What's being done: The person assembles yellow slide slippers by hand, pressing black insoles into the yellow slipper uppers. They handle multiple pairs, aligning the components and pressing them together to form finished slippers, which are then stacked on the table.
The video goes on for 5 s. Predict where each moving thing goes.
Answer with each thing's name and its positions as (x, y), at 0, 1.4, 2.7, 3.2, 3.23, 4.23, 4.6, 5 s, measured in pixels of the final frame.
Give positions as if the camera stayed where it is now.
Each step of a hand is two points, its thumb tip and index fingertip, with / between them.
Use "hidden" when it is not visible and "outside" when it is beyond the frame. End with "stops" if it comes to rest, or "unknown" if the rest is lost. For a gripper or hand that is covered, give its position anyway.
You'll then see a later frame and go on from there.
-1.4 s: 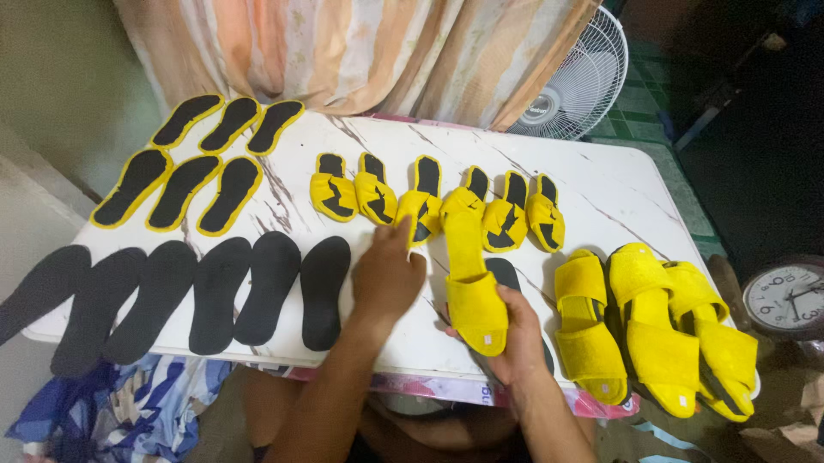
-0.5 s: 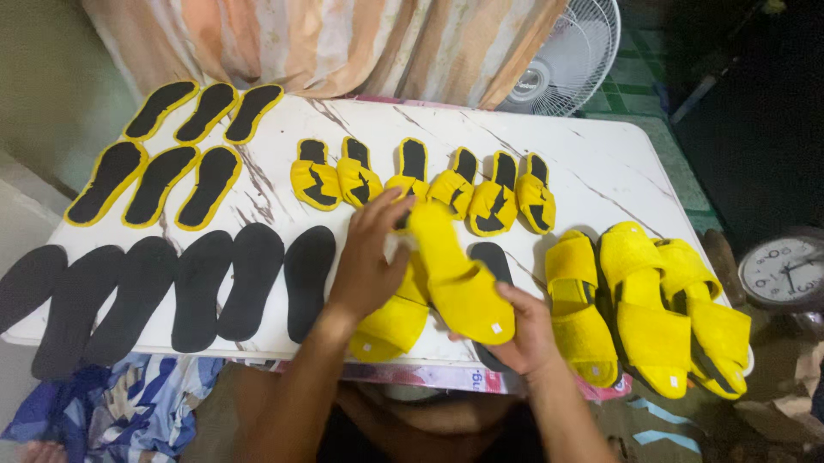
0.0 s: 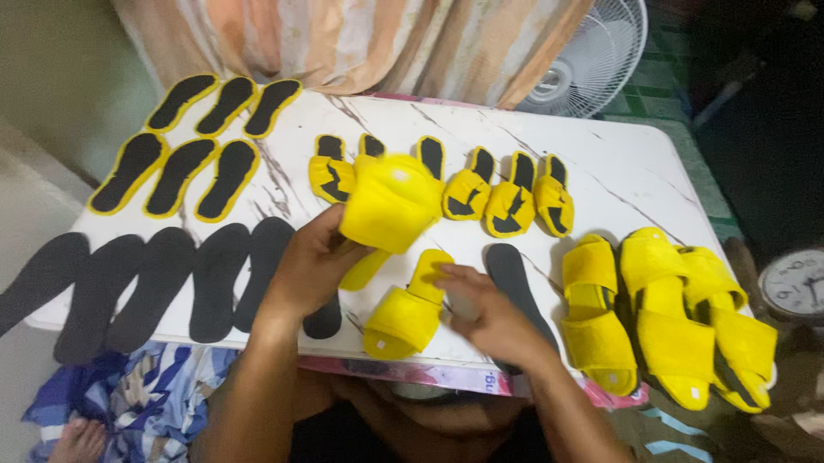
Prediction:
yellow slide slipper: (384, 219) (401, 269) (414, 285) (391, 274) (393, 275) (387, 287) (369, 298) (369, 298)
yellow slide slipper: (409, 306) (469, 272) (466, 258) (469, 277) (467, 277) (477, 250) (440, 308) (440, 315)
left hand: (376, 246)/(378, 220) (406, 278)/(407, 256) (416, 281)/(432, 271) (398, 272)/(403, 242) (399, 272)/(404, 243) (404, 269)/(375, 236) (411, 227)/(452, 231) (439, 253)/(464, 221)
right hand: (447, 320)/(435, 285) (463, 301)/(478, 288) (464, 282)/(478, 255) (491, 274)/(501, 250) (490, 274)/(499, 251) (506, 259)/(520, 246) (469, 318)/(487, 309) (464, 337)/(480, 328)

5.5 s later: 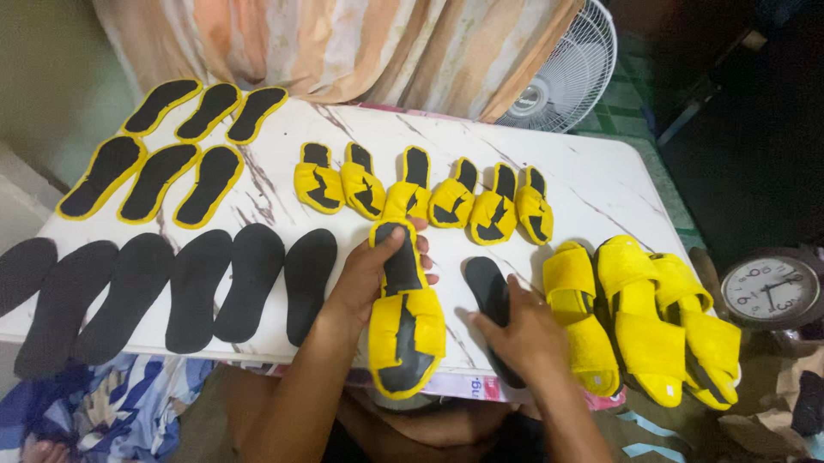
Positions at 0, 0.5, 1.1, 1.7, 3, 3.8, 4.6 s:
yellow slide slipper: (403, 313) (399, 327) (387, 325) (388, 321) (464, 290) (470, 299) (475, 296)
black ridged rubber sole: hidden (441, 339) (441, 339) (446, 315) (496, 311) (500, 306) (502, 306)
black ridged rubber sole: (493, 313) (467, 307) (501, 295) (511, 339) stops
left hand: (400, 230)/(422, 226) (415, 254)/(431, 251) (357, 228)/(417, 241) (367, 228)/(416, 246) (468, 189)/(520, 219) (493, 207)/(551, 242) (495, 206)/(554, 238)
right hand: (471, 315)/(516, 275) (451, 293)/(484, 264) (471, 293)/(497, 266) (425, 327)/(469, 280) (509, 316)/(540, 280) (512, 318)/(536, 290) (514, 310)/(538, 284)

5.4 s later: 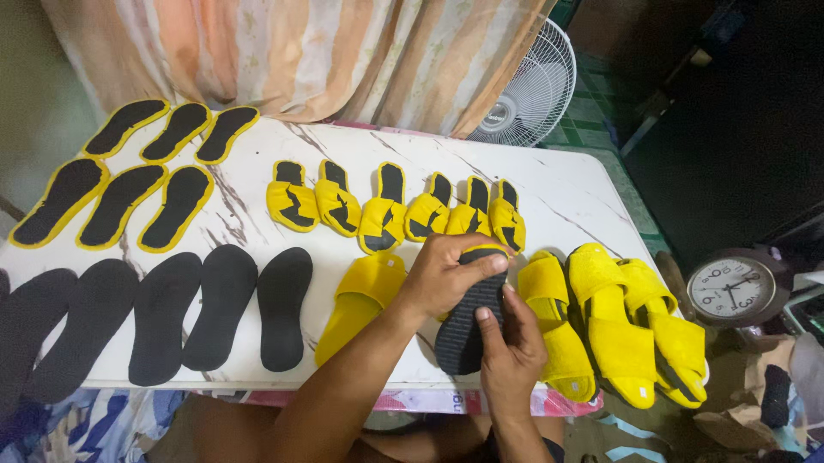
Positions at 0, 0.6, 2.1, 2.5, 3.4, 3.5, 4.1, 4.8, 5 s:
yellow slide slipper: (469, 296) (492, 259) (458, 286) (459, 287) (465, 293) (464, 293) (466, 304) (474, 306) (476, 304)
black ridged rubber sole: (471, 311) (475, 270) (471, 306) (474, 305) (474, 309) (473, 309) (455, 314) stops
left hand: (502, 260)/(508, 254) (426, 228)/(431, 210) (440, 240)/(474, 235) (429, 232)/(475, 236) (433, 242)/(486, 251) (432, 243)/(487, 253) (445, 259)/(472, 256) (442, 254)/(466, 262) (449, 259)/(470, 256)
right hand: (482, 315)/(504, 289) (515, 322)/(550, 281) (489, 292)/(519, 254) (492, 293)/(522, 258) (490, 304)/(523, 269) (489, 302)/(523, 268) (500, 293)/(517, 254) (493, 288)/(488, 264) (494, 290)/(490, 264)

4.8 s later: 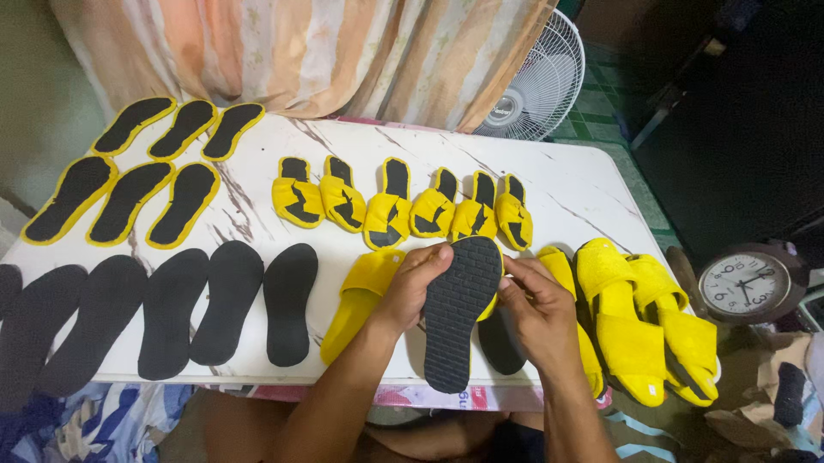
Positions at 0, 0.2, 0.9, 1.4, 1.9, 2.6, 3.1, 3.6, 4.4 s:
yellow slide slipper: (482, 302) (484, 300) (472, 298) (471, 270) (457, 235) (466, 235) (461, 235) (475, 223) (477, 222)
black ridged rubber sole: (457, 311) (460, 307) (461, 308) (457, 269) (452, 235) (460, 238) (458, 238) (472, 220) (457, 217)
left hand: (447, 249)/(473, 257) (455, 254)/(476, 251) (461, 271)/(476, 259) (450, 279)/(459, 256) (445, 261)/(450, 250) (441, 255)/(445, 270) (440, 249)/(429, 273) (446, 285)/(450, 275) (452, 274)/(432, 229)
right hand: (501, 283)/(496, 259) (502, 285)/(497, 259) (491, 263)/(493, 245) (505, 206)/(501, 216) (480, 261)/(467, 254) (475, 257)/(475, 257) (473, 258)/(468, 254) (474, 263)/(472, 250) (464, 288)/(475, 254)

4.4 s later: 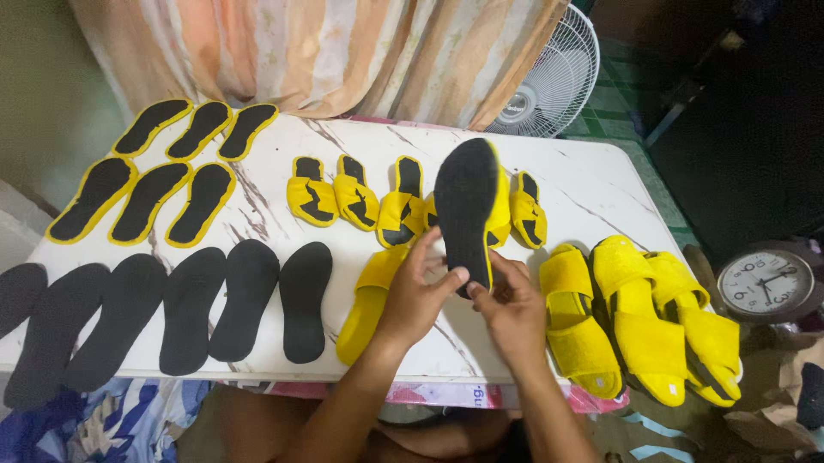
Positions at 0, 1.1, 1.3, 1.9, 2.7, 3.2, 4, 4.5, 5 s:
yellow slide slipper: (487, 221) (474, 266) (470, 269) (465, 286) (466, 284) (473, 281) (457, 266) (463, 298) (460, 310)
black ridged rubber sole: (466, 216) (474, 273) (468, 277) (462, 300) (463, 303) (465, 289) hidden hidden hidden
left hand: (461, 274)/(441, 228) (466, 277)/(464, 250) (455, 248)/(461, 237) (468, 264)/(463, 263) (476, 266)/(474, 254) (456, 240)/(461, 237) (462, 249)/(459, 230) (453, 247)/(460, 254) (471, 254)/(467, 250)
right hand: (473, 288)/(484, 253) (484, 278)/(477, 266) (480, 284)/(470, 274) (491, 269)/(487, 258) (487, 258)/(480, 251) (496, 268)/(483, 240) (450, 307)/(469, 263) (495, 267)/(485, 259) (486, 274)/(481, 277)

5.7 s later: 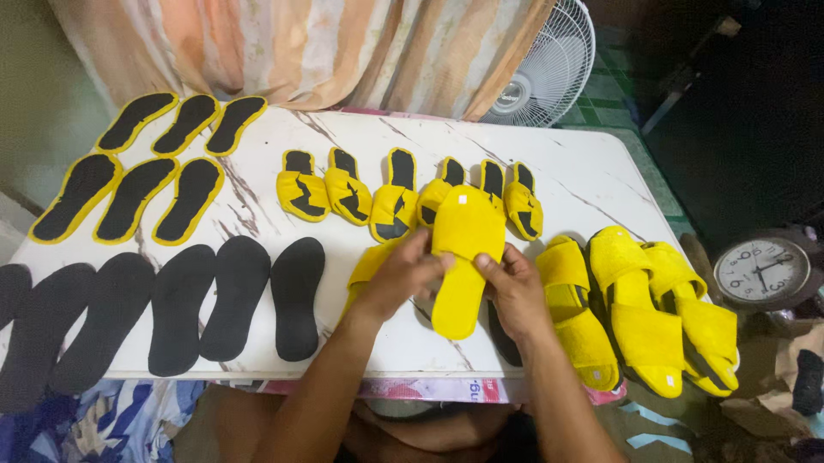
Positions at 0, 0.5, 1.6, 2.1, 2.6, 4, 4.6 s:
yellow slide slipper: (364, 283) (364, 283) (364, 283) (364, 283) (364, 283) (383, 294) (383, 292)
yellow slide slipper: (463, 261) (460, 251) (462, 226) (452, 266) (451, 282) (447, 301) (455, 282)
left hand: (448, 256)/(452, 240) (455, 258)/(457, 240) (451, 266)/(454, 258) (459, 263)/(463, 245) (454, 274)/(460, 261) (376, 273)/(380, 255) (389, 282)/(384, 258)
right hand: (480, 257)/(474, 245) (474, 265)/(464, 263) (467, 294)/(464, 274) (483, 240)/(483, 212) (457, 242)/(457, 230) (483, 255)/(486, 246) (469, 273)/(468, 263)

